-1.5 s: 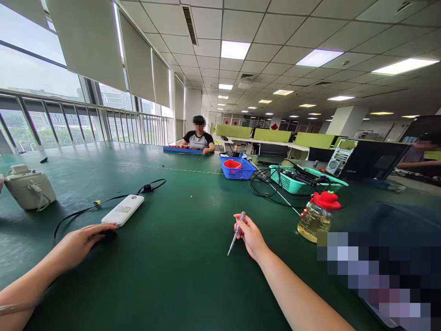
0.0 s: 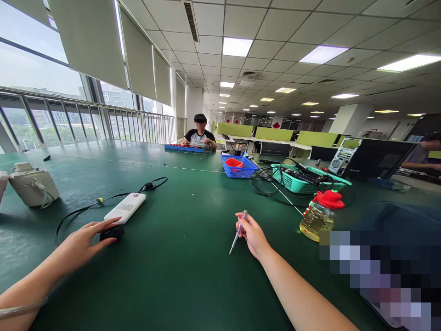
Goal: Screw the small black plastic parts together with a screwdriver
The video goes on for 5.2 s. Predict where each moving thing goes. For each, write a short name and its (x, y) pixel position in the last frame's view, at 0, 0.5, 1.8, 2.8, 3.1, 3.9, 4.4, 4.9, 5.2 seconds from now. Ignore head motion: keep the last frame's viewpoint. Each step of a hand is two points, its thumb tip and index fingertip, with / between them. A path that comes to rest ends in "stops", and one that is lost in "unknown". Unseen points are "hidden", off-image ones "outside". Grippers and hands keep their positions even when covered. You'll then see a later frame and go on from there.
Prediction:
clear-handled screwdriver: (238, 232) (239, 232) (238, 235) (218, 258) (218, 261) (217, 265) (218, 261) (233, 244) (231, 250)
black plastic housing: (112, 233) (111, 234) (220, 231) (214, 233) (216, 234) (216, 233) stops
left hand: (113, 236)/(118, 219) (113, 235)/(118, 222) (221, 234)/(225, 230) (217, 236)/(222, 230) (217, 237)/(222, 230) (217, 239)/(223, 229) (216, 238)/(217, 228) stops
right hand: (238, 215)/(236, 216) (238, 215)/(236, 216) (229, 234)/(233, 239) (217, 261)/(213, 267) (205, 269)/(212, 269) (204, 271)/(212, 272) (208, 264)/(214, 268) (228, 241)/(229, 249) (225, 247)/(228, 255)

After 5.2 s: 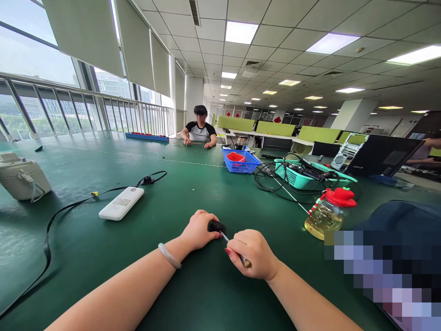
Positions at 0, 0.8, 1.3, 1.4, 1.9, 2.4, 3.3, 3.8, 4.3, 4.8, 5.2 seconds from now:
clear-handled screwdriver: (236, 250) (234, 252) (235, 250) (235, 249) (245, 228) (242, 220) (243, 221) (244, 223) (248, 225) (237, 227) (243, 221)
left hand: (219, 235)/(219, 225) (219, 235)/(219, 225) (219, 234)/(219, 224) (219, 234)/(219, 224) (220, 235)/(219, 225) (220, 236)/(220, 225) (223, 242)/(226, 231) (223, 242)/(229, 231) (221, 238)/(226, 225) stops
right hand: (229, 247)/(232, 255) (225, 253)/(232, 257) (224, 249)/(232, 255) (225, 248)/(233, 254) (241, 217)/(245, 231) (244, 212)/(243, 217) (248, 212)/(248, 218) (250, 211)/(249, 218) (246, 218)/(245, 223) (235, 225)/(234, 231) (243, 215)/(241, 220)

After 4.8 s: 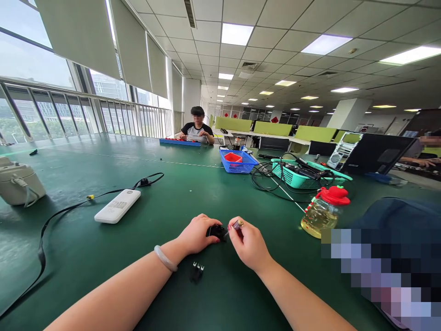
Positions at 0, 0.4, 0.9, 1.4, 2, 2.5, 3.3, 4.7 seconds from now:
clear-handled screwdriver: (234, 228) (239, 222) (225, 242) (228, 243) (238, 229) (245, 220) stops
black plastic housing: (217, 232) (217, 232) (216, 231) (216, 231) (217, 232) (218, 230) (216, 240) (114, 234)
small black insert with metal prongs: (196, 272) (196, 272) (196, 272) (196, 272) (196, 272) (196, 272) (196, 272) (93, 240)
left hand: (218, 241)/(223, 226) (219, 242)/(222, 226) (219, 239)/(223, 227) (219, 239)/(222, 227) (220, 241)/(222, 227) (216, 225)/(222, 215) (218, 238)/(223, 233) (105, 241)/(108, 228)
right hand: (232, 226)/(231, 232) (239, 215)/(238, 221) (223, 242)/(219, 244) (226, 243)/(224, 248) (236, 225)/(235, 232) (249, 215)/(244, 221) (250, 213)/(249, 219) (253, 212)/(253, 219)

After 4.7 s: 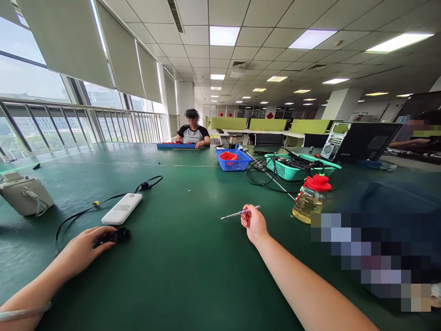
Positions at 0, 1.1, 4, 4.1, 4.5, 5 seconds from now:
left hand: (114, 240)/(115, 230) (118, 225)/(123, 221) (112, 229)/(109, 225) (112, 228)/(111, 223) (125, 232)/(126, 222) (126, 234)/(131, 224)

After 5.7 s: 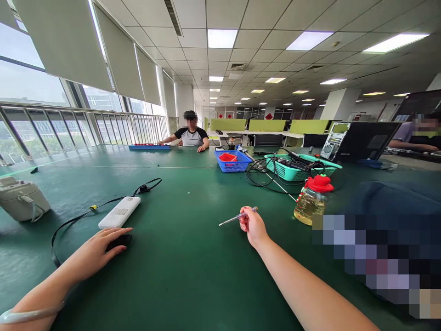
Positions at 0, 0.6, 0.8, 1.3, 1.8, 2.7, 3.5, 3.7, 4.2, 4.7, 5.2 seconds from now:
clear-handled screwdriver: (238, 216) (237, 217) (237, 220) (240, 222) (235, 225) (224, 260) (224, 263) (225, 263) (224, 261) (226, 255) (227, 254)
black plastic housing: (121, 242) (174, 247) (211, 237) (214, 231) (215, 231) (216, 233) (215, 234) (216, 234) (215, 232) stops
left hand: (126, 244)/(132, 229) (174, 253)/(183, 240) (212, 241)/(220, 233) (218, 236)/(222, 223) (218, 240)/(221, 224) (216, 237)/(221, 227) (215, 238)/(222, 228) (215, 238)/(221, 228) (215, 237)/(220, 219) (216, 236)/(215, 227) (216, 235)/(217, 226)
right hand: (243, 209)/(243, 213) (241, 208)/(242, 214) (239, 207)/(241, 215) (241, 206)/(241, 216) (234, 219)/(233, 226) (212, 261)/(221, 262) (215, 262)/(224, 265) (216, 261)/(224, 265) (215, 258)/(223, 263) (217, 251)/(224, 256) (218, 250)/(225, 256)

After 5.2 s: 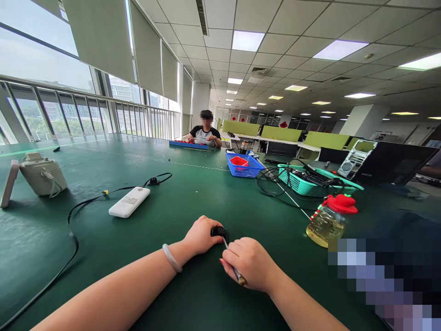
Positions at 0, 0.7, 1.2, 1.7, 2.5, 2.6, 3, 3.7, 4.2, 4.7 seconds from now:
clear-handled screwdriver: (234, 262) (233, 262) (234, 262) (238, 257) (250, 232) stops
left hand: (221, 239)/(223, 230) (221, 239)/(223, 231) (222, 238)/(223, 230) (223, 238)/(224, 229) (224, 239)/(225, 229) (223, 239)/(225, 229) (225, 243)/(228, 232) (227, 248)/(230, 235) stops
right hand: (225, 257)/(231, 264) (226, 257)/(231, 264) (226, 257)/(233, 265) (230, 252)/(233, 259) (250, 215)/(249, 230) (252, 214)/(250, 229) (252, 215)/(249, 230) (252, 214)/(246, 228) (254, 214)/(249, 228) (254, 215)/(251, 228)

